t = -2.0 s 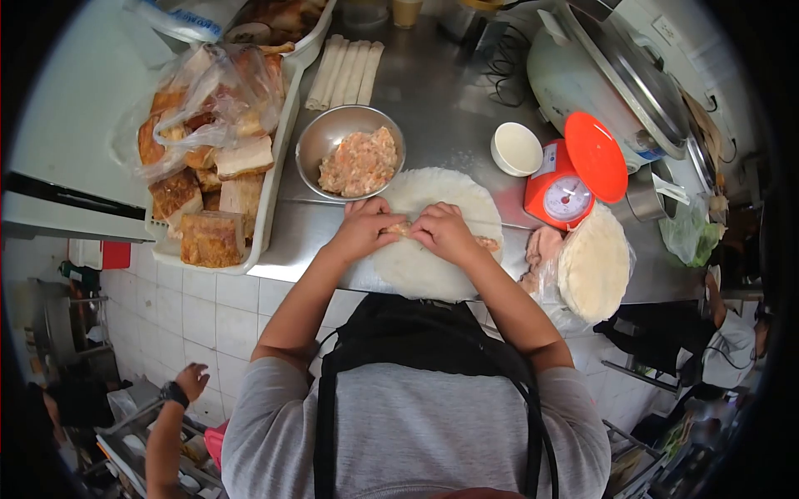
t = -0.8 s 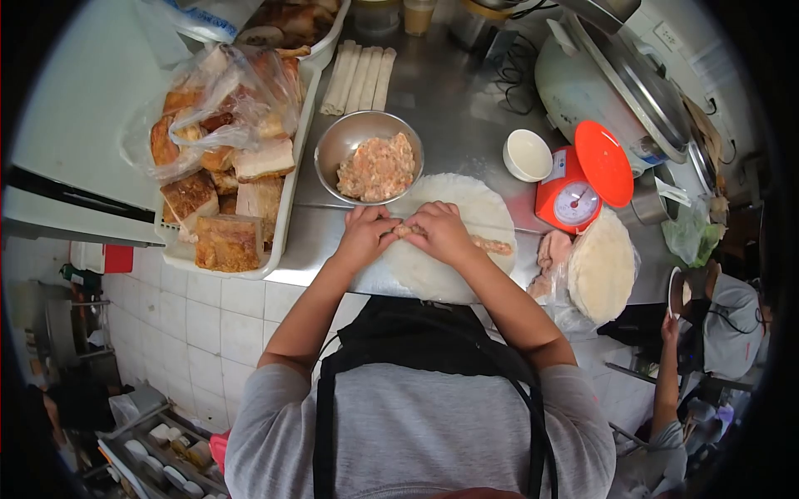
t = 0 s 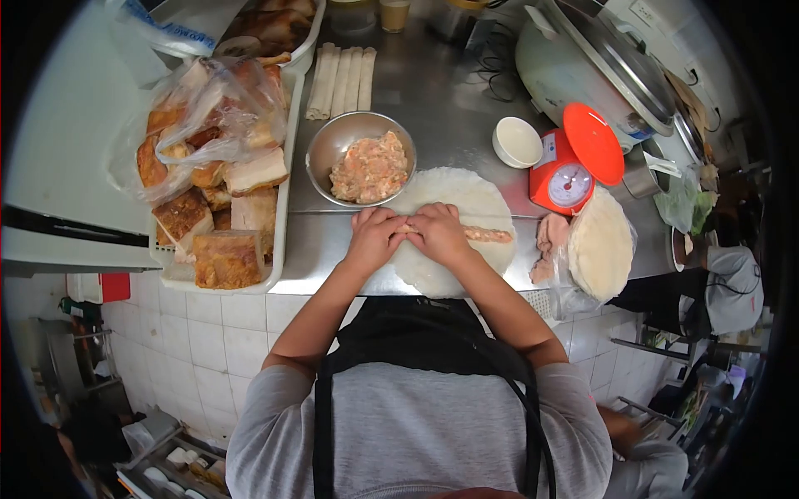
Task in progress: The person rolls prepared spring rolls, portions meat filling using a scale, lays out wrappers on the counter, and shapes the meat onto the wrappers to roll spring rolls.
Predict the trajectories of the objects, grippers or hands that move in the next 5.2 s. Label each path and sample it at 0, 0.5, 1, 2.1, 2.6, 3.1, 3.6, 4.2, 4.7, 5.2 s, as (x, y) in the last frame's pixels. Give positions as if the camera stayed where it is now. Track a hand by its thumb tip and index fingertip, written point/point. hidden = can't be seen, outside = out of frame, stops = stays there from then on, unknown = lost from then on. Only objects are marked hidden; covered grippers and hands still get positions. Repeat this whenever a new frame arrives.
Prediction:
spring roll wrapper with meat filling: (449, 232) (452, 233) (452, 232) (456, 258) (457, 238) (452, 241) (448, 235) (451, 234) (450, 238) (454, 242)
left hand: (402, 238)/(405, 221) (435, 242)/(439, 223) (402, 239)/(404, 222) (456, 309)/(447, 288) (449, 237)/(441, 227) (442, 229)/(425, 216) (437, 218)/(424, 207) (436, 210)/(424, 201) (436, 211)/(424, 202) (463, 212)/(447, 199)
right hand: (409, 238)/(410, 224) (456, 239)/(458, 227) (496, 243)/(496, 230) (495, 301)/(488, 293) (479, 249)/(481, 239) (456, 268)/(455, 255) (433, 271)/(434, 257) (420, 276)/(423, 260) (396, 278)/(399, 261) (439, 276)/(445, 258)

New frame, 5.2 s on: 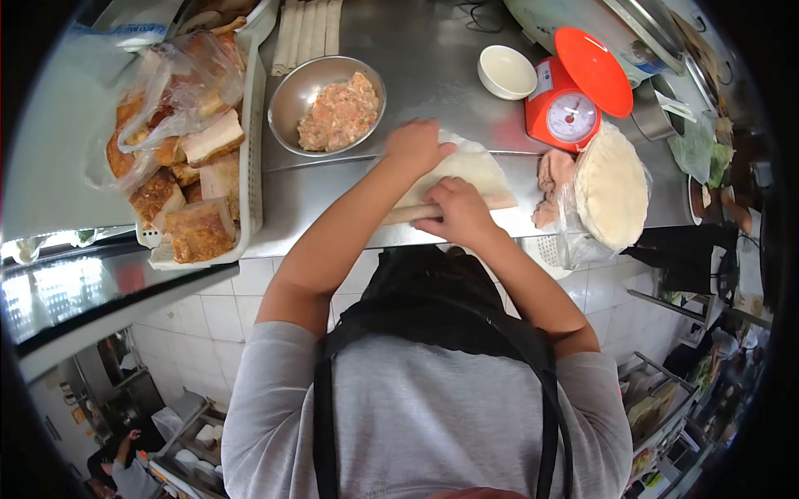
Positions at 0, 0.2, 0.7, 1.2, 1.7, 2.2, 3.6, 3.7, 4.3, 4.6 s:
left hand: (448, 150)/(430, 138) (463, 158)/(449, 136) (462, 154)/(447, 137) (463, 155)/(445, 139) (462, 153)/(446, 139) (422, 229)/(422, 210) (415, 217)/(416, 195) (404, 218)/(405, 194) (429, 205)/(428, 191) (417, 201)/(416, 185)
right hand: (425, 223)/(429, 203) (429, 225)/(434, 207) (473, 221)/(475, 203) (491, 222)/(494, 203) (469, 220)/(472, 202) (453, 222)/(453, 208) (479, 211)/(479, 194) (493, 207)/(493, 193) (447, 200)/(442, 183) (476, 197)/(476, 183)

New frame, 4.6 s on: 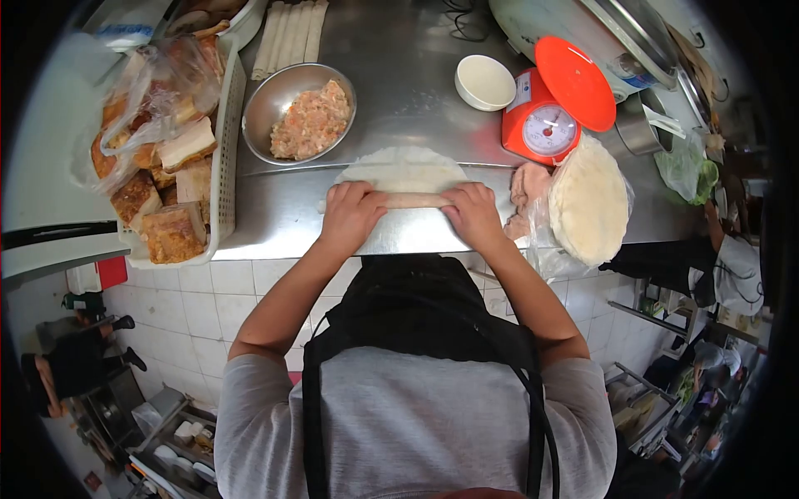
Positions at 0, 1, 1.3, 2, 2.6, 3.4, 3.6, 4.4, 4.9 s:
spring roll wrapper with meat filling: (409, 195) (405, 183) (405, 184) (406, 186) (404, 186) (400, 184) (398, 184) (390, 186) (373, 185)
left hand: (383, 212)/(382, 196) (398, 197)/(401, 181) (401, 195)/(404, 178) (418, 195)/(422, 180) (416, 195)/(421, 179) (392, 195)/(389, 181) (391, 194)/(389, 181) (344, 197)/(335, 177) (342, 197)/(335, 181)
right hand: (444, 209)/(444, 195) (420, 194)/(415, 178) (486, 112)/(483, 92) (483, 177)/(455, 178) (494, 153)/(468, 142) (445, 157)/(418, 157) (436, 169)/(407, 167) (439, 144)/(413, 136) (385, 168)/(359, 169)

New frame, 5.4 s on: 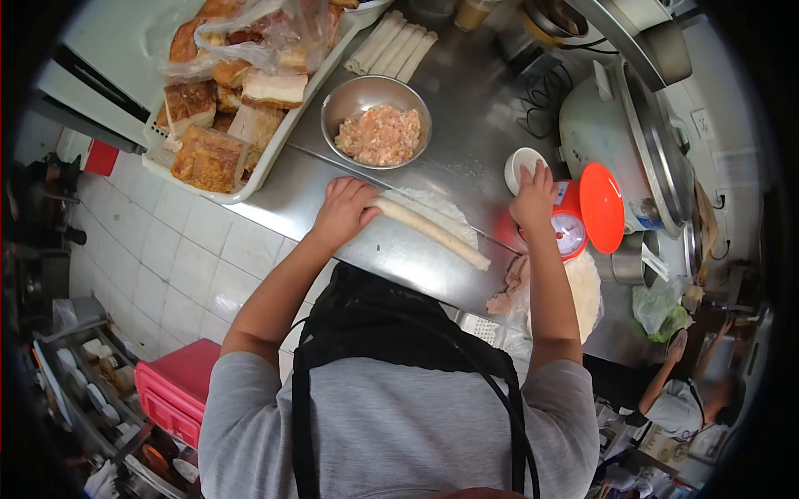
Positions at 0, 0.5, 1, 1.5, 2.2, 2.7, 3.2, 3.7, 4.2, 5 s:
spring roll wrapper with meat filling: (417, 222) (407, 217) (420, 222) (434, 230) (447, 223) (447, 213) (449, 203) (433, 217) (486, 229) (524, 252)
left hand: (375, 212)/(376, 196) (375, 214)/(373, 197) (380, 214)/(380, 196) (420, 236)/(431, 224) (428, 215)/(428, 205) (436, 216)/(439, 206) (439, 207)/(446, 196) (430, 226)/(431, 209) (510, 197)/(504, 191) (515, 276)/(523, 269)
right hand: (524, 193)/(522, 167) (404, 204)/(387, 199) (461, 227)/(441, 214) (496, 263)/(481, 246) (480, 239)/(483, 229) (459, 220)/(457, 209) (455, 214)/(456, 200) (445, 242)/(451, 225) (507, 257)/(518, 230) (540, 262)/(539, 251)

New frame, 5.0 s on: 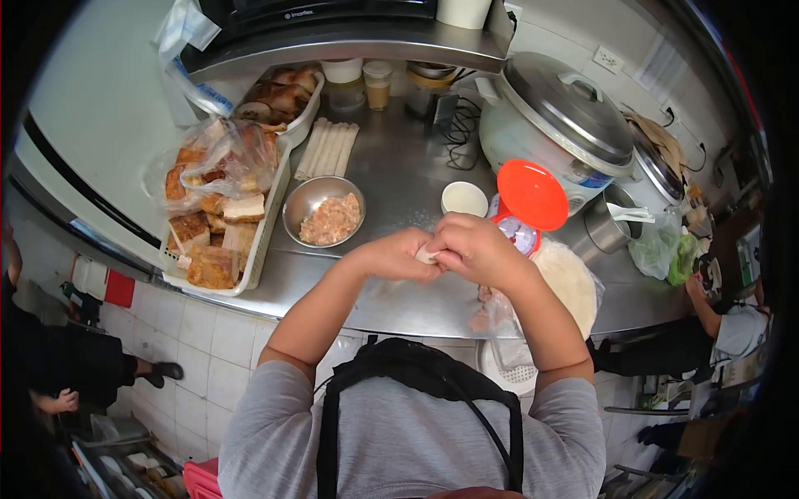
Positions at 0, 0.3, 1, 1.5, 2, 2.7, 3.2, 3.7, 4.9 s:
spring roll wrapper with meat filling: (427, 254) (421, 238) (410, 234) (386, 240) (411, 230) (396, 238) (395, 233) (395, 235) (444, 265)
left hand: (433, 277)/(440, 270) (429, 243)/(428, 229) (422, 234)/(418, 226) (363, 182)/(371, 191) (359, 258)/(401, 235) (412, 237)/(407, 231) (411, 238)/(407, 233) (403, 238)/(398, 223) (472, 259)/(473, 252)
right hand: (442, 256)/(431, 247) (429, 243)/(430, 234) (432, 235)/(413, 224) (396, 281)/(393, 261) (451, 198)/(448, 174) (414, 253)/(397, 227) (419, 248)/(395, 227) (398, 236)/(402, 229) (447, 284)/(436, 264)

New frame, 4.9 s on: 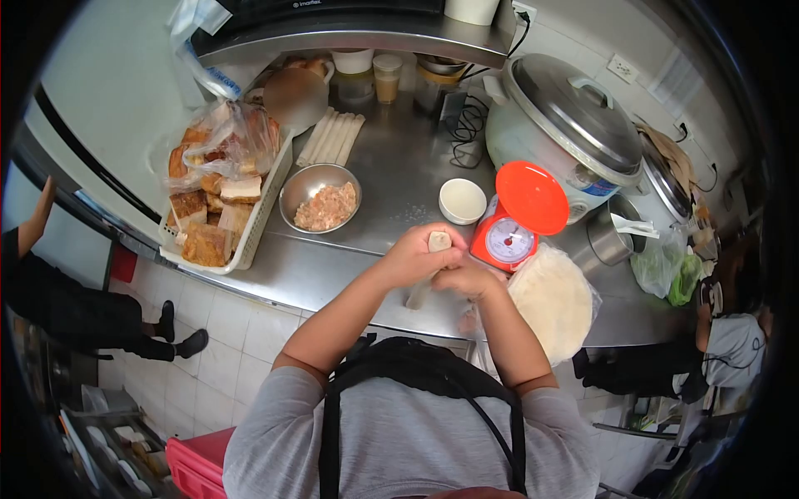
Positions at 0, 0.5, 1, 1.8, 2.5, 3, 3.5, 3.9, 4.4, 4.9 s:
spring roll wrapper with meat filling: (431, 259) (455, 244) (422, 238) (311, 205) (329, 139) (320, 134) stops
steel bowl of minced meat: (320, 198) (320, 198) (320, 198) (320, 198) (320, 198) (322, 201) (332, 203) (331, 205) (331, 201) (346, 209)
left hand: (458, 255)/(460, 248) (463, 246)/(459, 235) (437, 247)/(436, 234) (292, 149)/(311, 143) (285, 237)/(280, 219) (308, 227)/(311, 226) (314, 228)/(312, 211) (311, 230)/(302, 207) (312, 227)/(298, 203) (328, 233)/(332, 217)
right hand: (433, 280)/(424, 258) (462, 245)/(466, 239) (430, 246)/(430, 238) (308, 229)/(311, 197) (326, 139)/(332, 133) (306, 172)/(317, 166) (307, 204)/(318, 196) (304, 199)/(314, 195) (323, 207)/(342, 193) (328, 191)/(327, 187)

